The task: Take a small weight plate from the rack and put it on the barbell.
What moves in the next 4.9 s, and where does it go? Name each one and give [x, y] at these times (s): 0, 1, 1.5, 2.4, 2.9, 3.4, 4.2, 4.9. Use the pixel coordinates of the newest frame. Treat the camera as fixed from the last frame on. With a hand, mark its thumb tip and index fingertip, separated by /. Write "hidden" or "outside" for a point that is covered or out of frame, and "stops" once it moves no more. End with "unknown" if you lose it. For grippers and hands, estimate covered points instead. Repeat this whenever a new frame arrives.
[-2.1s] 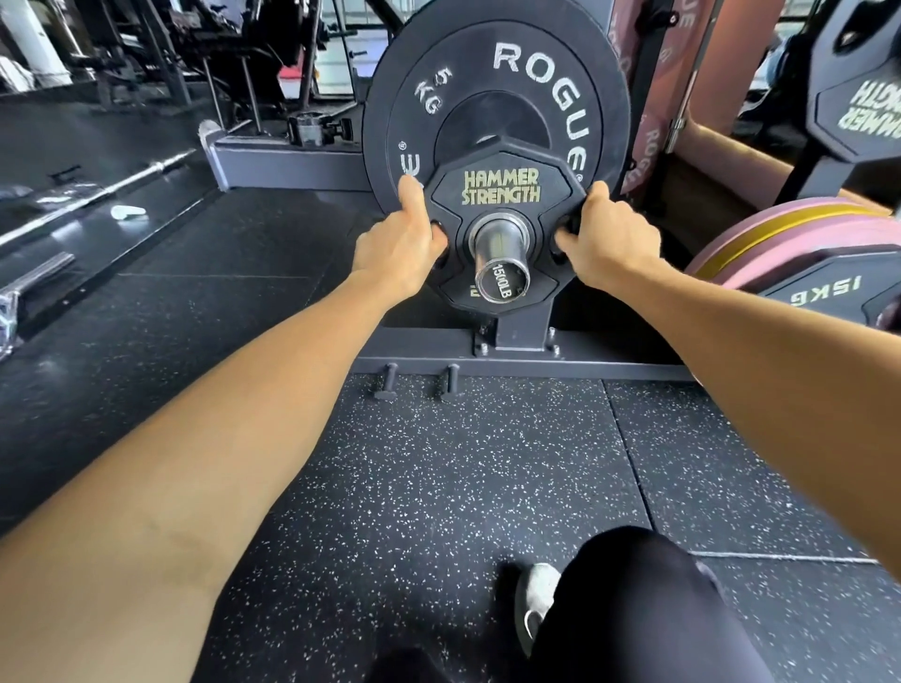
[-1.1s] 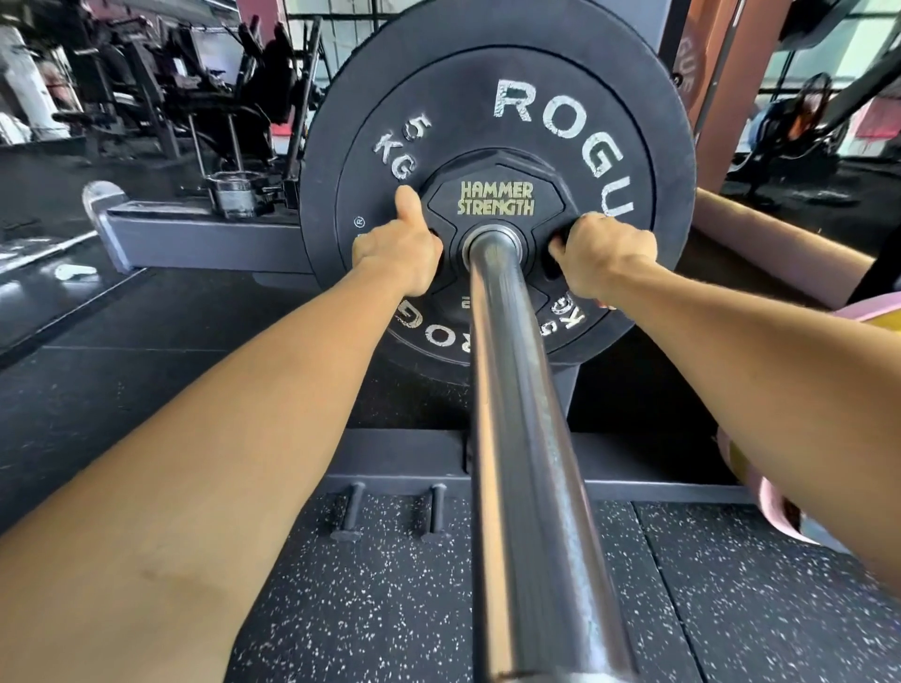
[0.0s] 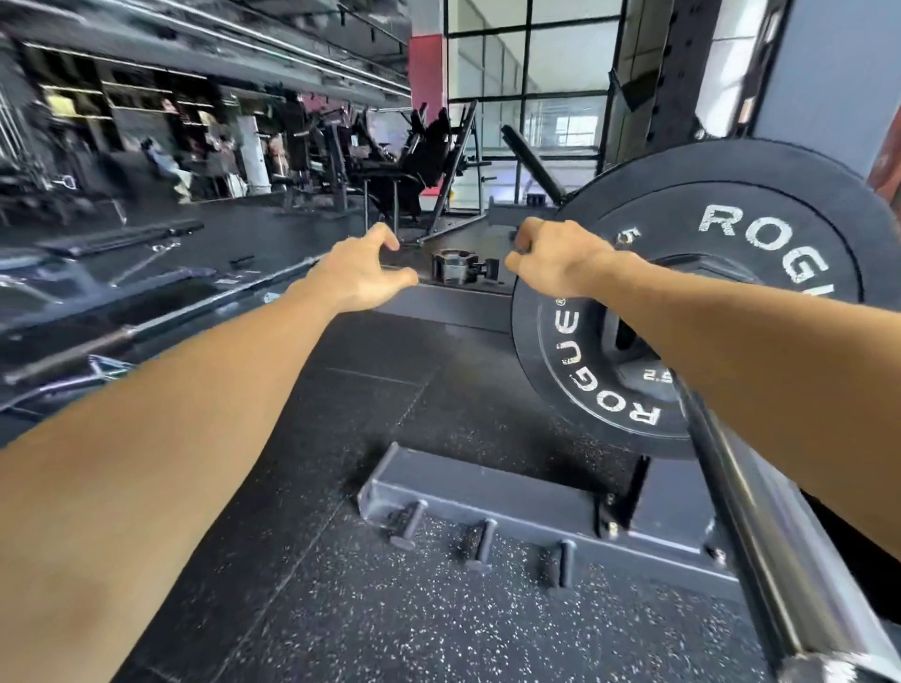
black barbell collar: [458, 268] [464, 268] [432, 270] [535, 282] outside outside [749, 500] [689, 351]
left hand: [417, 270]/[398, 252] [458, 269]/[451, 261] [420, 282]/[414, 275] [507, 268]/[508, 285] [884, 398]/[865, 481] [837, 657]/outside [684, 445]/[662, 460] [638, 332]/[644, 356]
right hand: [508, 252]/[520, 245] [501, 269]/[498, 270] [473, 269]/[469, 270] [613, 247]/[603, 263] outside outside [848, 508]/[825, 531] [745, 361]/[733, 375]

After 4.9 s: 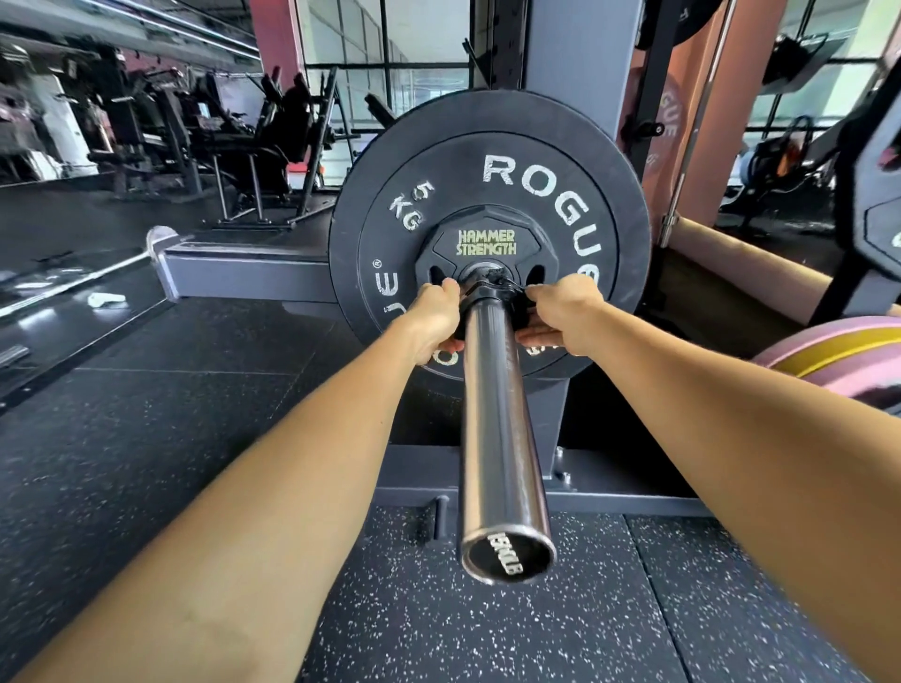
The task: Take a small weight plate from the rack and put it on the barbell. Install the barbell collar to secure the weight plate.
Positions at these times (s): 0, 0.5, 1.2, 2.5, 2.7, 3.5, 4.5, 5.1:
black barbell collar: [489, 296] [488, 284] stops
left hand: [443, 283]/[453, 306] [447, 271]/[461, 293] [459, 266]/[472, 294] [483, 231]/[480, 279] [495, 237]/[483, 275] [482, 252]/[474, 290] [457, 209]/[429, 201] [303, 158]/[265, 220]
right hand: [529, 298]/[524, 313] [534, 281]/[529, 293] [500, 230]/[519, 252] [534, 299]/[524, 320] [517, 308]/[507, 321] [528, 313]/[514, 317] [537, 209]/[537, 189] [560, 187]/[526, 225]

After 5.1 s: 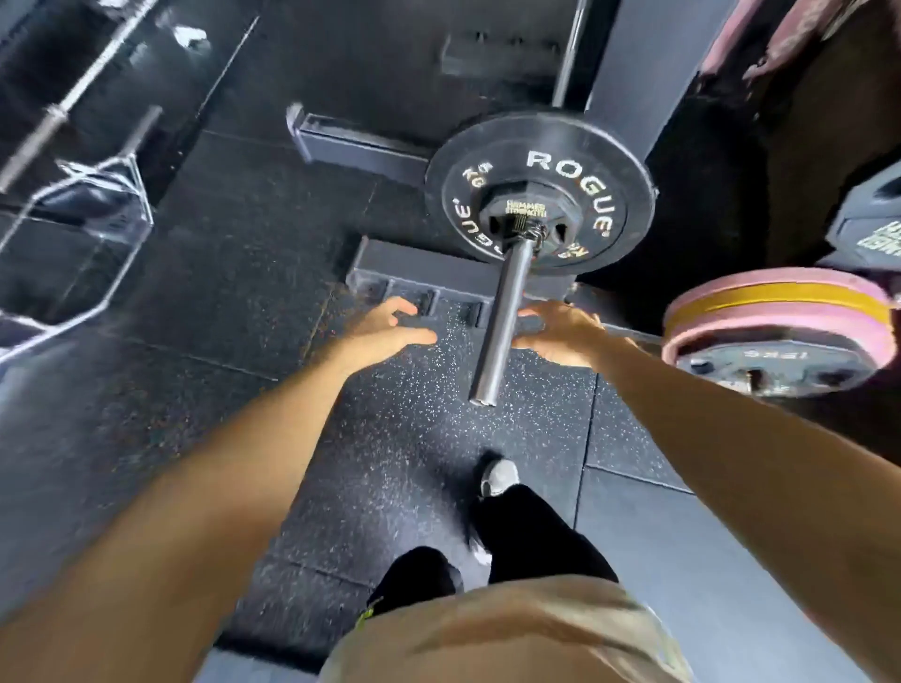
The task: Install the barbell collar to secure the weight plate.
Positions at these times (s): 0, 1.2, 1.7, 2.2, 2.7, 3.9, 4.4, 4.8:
left hand: [435, 347]/[417, 325] [87, 305]/[88, 312] [44, 130]/[47, 144] outside/[61, 6] outside outside outside outside
right hand: [507, 349]/[510, 320] [176, 264]/[204, 253] [129, 114]/[156, 116] [127, 0]/[156, 9] outside outside outside outside

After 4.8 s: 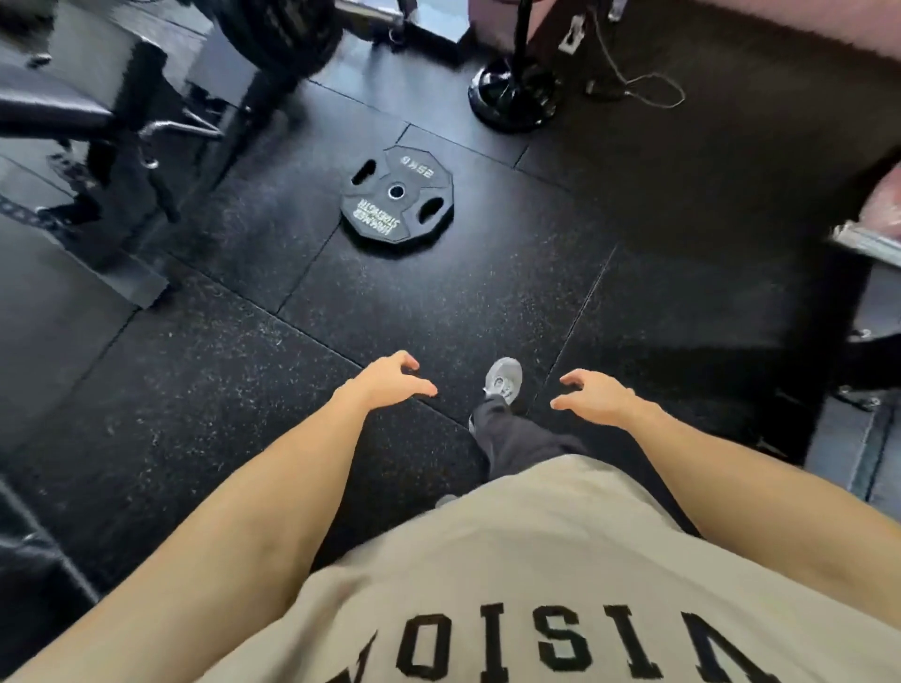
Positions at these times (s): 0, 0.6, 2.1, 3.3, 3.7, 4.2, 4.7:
left hand: [438, 377]/[420, 360] [517, 106]/[504, 109] outside outside unknown
right hand: [549, 393]/[558, 374] [594, 133]/[602, 137] outside unknown

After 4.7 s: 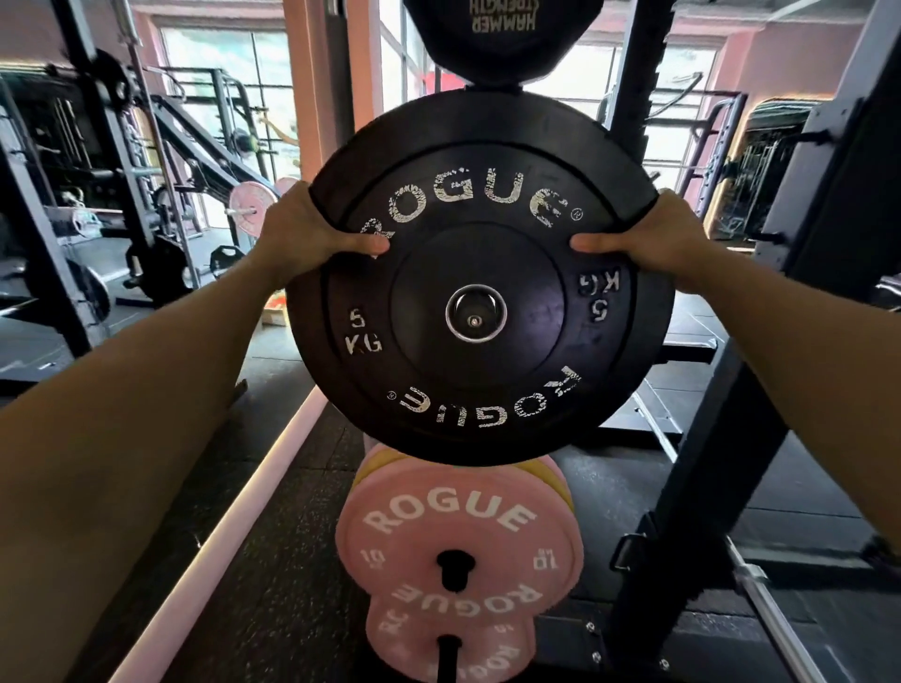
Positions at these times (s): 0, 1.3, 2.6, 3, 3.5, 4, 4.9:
black Rogue 5 kg bumper plate: [479, 289] outside outside outside outside outside outside
left hand: [394, 244]/[362, 212] outside outside outside outside outside outside/[750, 678]
right hand: [567, 244]/[596, 216] outside outside outside outside outside outside

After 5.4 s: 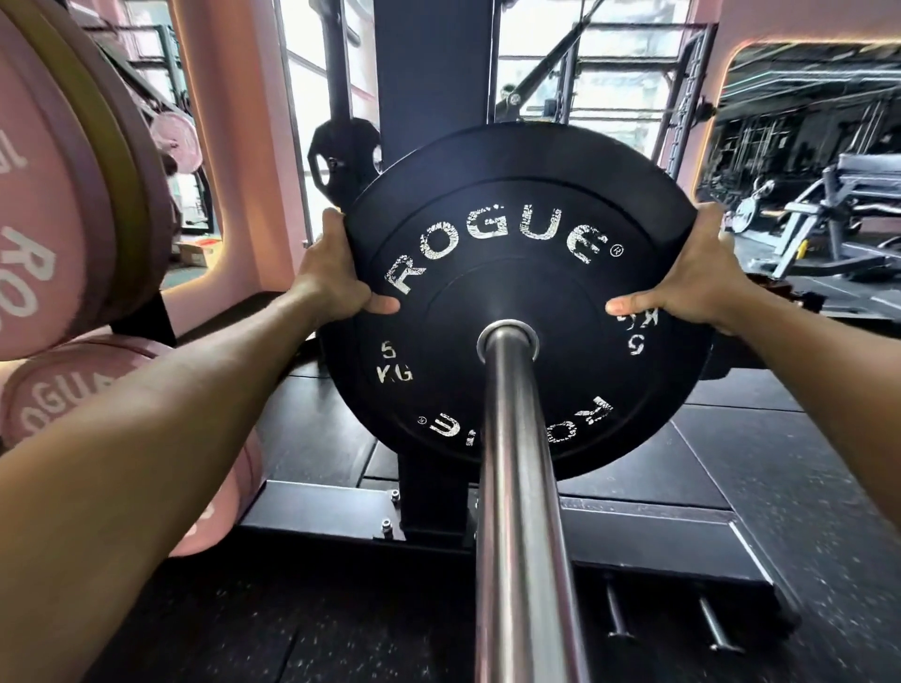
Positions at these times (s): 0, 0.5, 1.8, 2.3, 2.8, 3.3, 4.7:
left hand: [397, 305]/[348, 238] [409, 292]/[366, 232] [369, 200]/[338, 157] unknown
right hand: [603, 306]/[678, 227] [587, 285]/[649, 215] [755, 236]/[746, 168] unknown

